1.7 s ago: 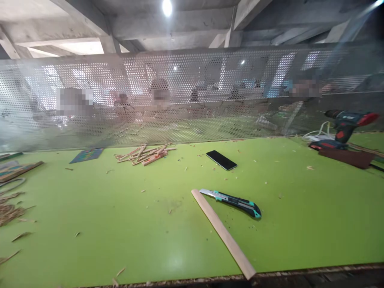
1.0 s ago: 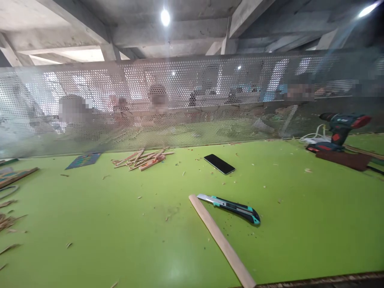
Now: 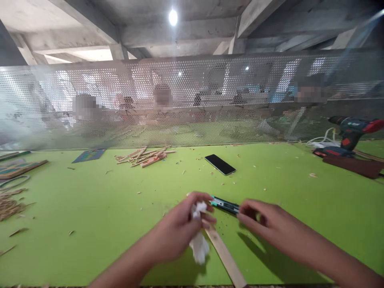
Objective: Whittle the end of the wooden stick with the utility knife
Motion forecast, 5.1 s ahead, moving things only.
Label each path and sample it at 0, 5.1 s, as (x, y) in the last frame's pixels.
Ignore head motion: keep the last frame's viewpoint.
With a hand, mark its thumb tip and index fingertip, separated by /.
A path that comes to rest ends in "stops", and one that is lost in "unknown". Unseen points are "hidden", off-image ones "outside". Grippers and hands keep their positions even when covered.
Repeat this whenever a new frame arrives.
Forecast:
crumpled white tissue: (199, 234) (222, 228)
left hand: (210, 219)/(214, 207) (213, 206)/(214, 206)
right hand: (230, 214)/(236, 219) (215, 188)/(211, 202)

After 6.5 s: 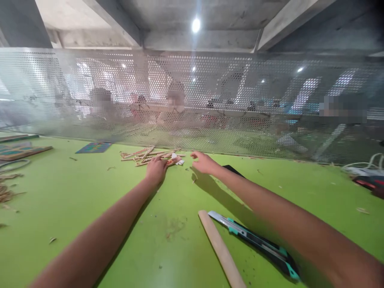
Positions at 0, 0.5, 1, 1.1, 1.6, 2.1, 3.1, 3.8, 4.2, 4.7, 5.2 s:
flat wooden stick: (220, 249) (221, 267) (208, 237) (208, 224) (190, 226) (193, 228) (192, 226) (193, 229) stops
black and teal utility knife: (253, 240) (256, 238) (268, 200) (268, 201) (259, 198) (254, 212) (260, 197) (252, 213) (251, 207) (256, 203) (253, 204)
left hand: (170, 165)/(167, 160) (230, 233)/(204, 234) (231, 215)/(221, 226) (229, 202)/(223, 211) (229, 210)/(221, 209) (240, 216)/(225, 216) (232, 206)/(216, 211) (243, 222)/(224, 216) (237, 206)/(219, 215) stops

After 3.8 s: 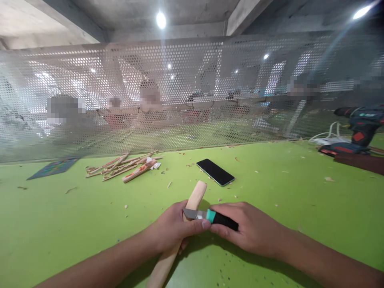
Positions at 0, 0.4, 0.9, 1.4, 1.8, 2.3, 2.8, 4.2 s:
flat wooden stick: (177, 238) (176, 239) (176, 238) (176, 239) (177, 240) (188, 236) (188, 238) (185, 249)
black and teal utility knife: (216, 218) (215, 209) (219, 203) (218, 204) (226, 194) (222, 203) (224, 202) (221, 217)
left hand: (215, 226)/(199, 221) (209, 208)/(195, 220) (208, 210)/(195, 221) (208, 209)/(196, 223) (203, 207)/(198, 212) (200, 215)/(203, 209) (199, 206)/(199, 213) (214, 219)/(200, 232)
right hand: (208, 226)/(215, 227) (208, 213)/(215, 215) (211, 210)/(220, 216) (213, 208)/(219, 212) (217, 197)/(220, 201) (213, 212)/(222, 217) (214, 207)/(224, 216) (211, 227)/(220, 231)

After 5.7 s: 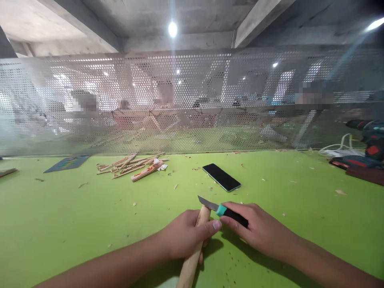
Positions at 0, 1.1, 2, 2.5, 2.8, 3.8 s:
black and teal utility knife: (227, 212) (227, 222) (228, 220) (227, 220) (230, 207) (226, 214)
left hand: (223, 222)/(206, 236) (220, 224)/(207, 240) (217, 217)/(203, 236) stops
right hand: (217, 219)/(226, 227) (218, 232)/(226, 236) (218, 228)/(227, 236) (217, 223)/(227, 233) (222, 208)/(230, 220) (216, 219)/(218, 225)

